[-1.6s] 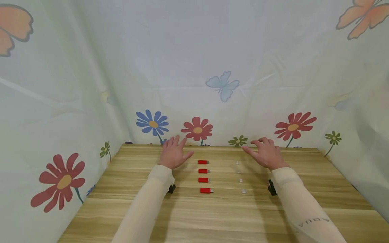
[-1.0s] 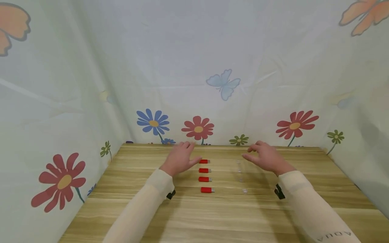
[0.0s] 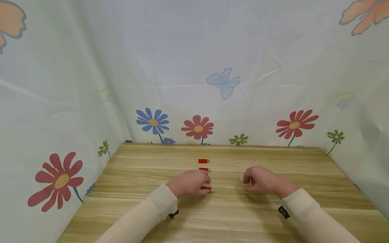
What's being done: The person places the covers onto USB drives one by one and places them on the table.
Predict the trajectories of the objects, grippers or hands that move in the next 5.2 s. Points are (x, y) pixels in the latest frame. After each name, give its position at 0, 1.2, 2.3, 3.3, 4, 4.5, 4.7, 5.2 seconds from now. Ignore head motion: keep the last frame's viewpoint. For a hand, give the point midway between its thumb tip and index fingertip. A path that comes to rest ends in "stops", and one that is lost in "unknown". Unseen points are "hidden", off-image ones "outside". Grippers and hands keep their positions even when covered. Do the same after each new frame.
clear plastic USB cap: (245, 191) hidden hidden (238, 183) (232, 183) (227, 183) (225, 184) (223, 185)
right hand: (245, 185) (246, 189) (247, 188) (240, 183) (234, 183) (228, 184) stops

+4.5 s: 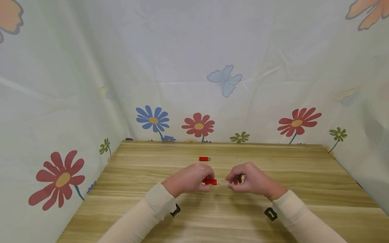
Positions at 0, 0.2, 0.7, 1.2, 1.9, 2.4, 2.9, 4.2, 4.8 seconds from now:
clear plastic USB cap: (228, 182) (226, 183) (224, 184) (222, 184) (221, 184) (222, 184) (221, 183) (218, 182) (217, 187)
right hand: (229, 183) (227, 183) (226, 184) (225, 185) (223, 184) (223, 184) (222, 184) (219, 182) (219, 186)

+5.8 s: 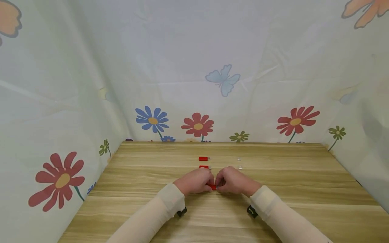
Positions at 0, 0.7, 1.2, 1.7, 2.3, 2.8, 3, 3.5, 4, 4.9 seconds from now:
left hand: (215, 187) (215, 187) (214, 187) (211, 174) (207, 176) (207, 177) (208, 177) (206, 177) (206, 178) (209, 174)
right hand: (220, 186) (221, 185) (222, 185) (231, 171) (242, 173) (244, 175) (244, 175) (246, 176) (246, 176) (239, 172)

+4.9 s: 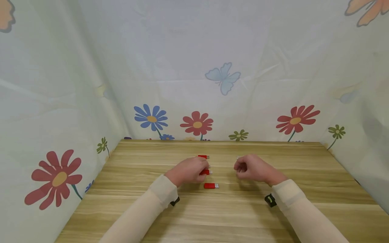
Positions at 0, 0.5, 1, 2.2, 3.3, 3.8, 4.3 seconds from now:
red USB drive: (205, 172) (209, 170) (209, 171) (214, 173) stops
clear plastic USB cap: (236, 169) (234, 168) (231, 170) (224, 173) stops
left hand: (208, 173) (212, 172) (213, 173) (218, 175) stops
right hand: (238, 171) (235, 168) (232, 170) (226, 174) (223, 175) stops

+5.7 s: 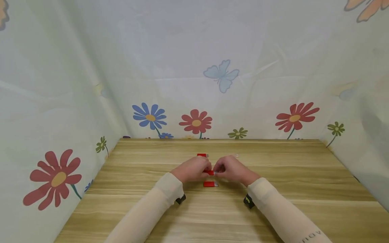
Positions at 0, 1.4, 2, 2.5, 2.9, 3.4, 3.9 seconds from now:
left hand: (211, 174) (212, 176) (211, 177) (210, 165) (208, 163) stops
right hand: (217, 172) (217, 174) (217, 174) (223, 163) (235, 160) (239, 162) (241, 164)

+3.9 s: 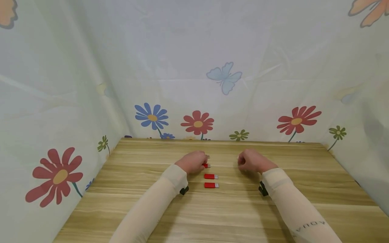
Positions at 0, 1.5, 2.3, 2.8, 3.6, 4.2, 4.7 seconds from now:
red USB drive: (205, 165) (203, 164) (204, 164) (205, 168) (209, 172) (212, 174) (212, 175)
clear plastic USB cap: hidden (238, 164) (238, 160) (235, 165) (226, 171) (223, 174) (221, 175)
left hand: (207, 166) (205, 166) (207, 165) (209, 169) (213, 172) (215, 175) (216, 175)
right hand: (242, 166) (242, 162) (239, 161) (236, 166) (226, 172) (223, 175) (222, 174)

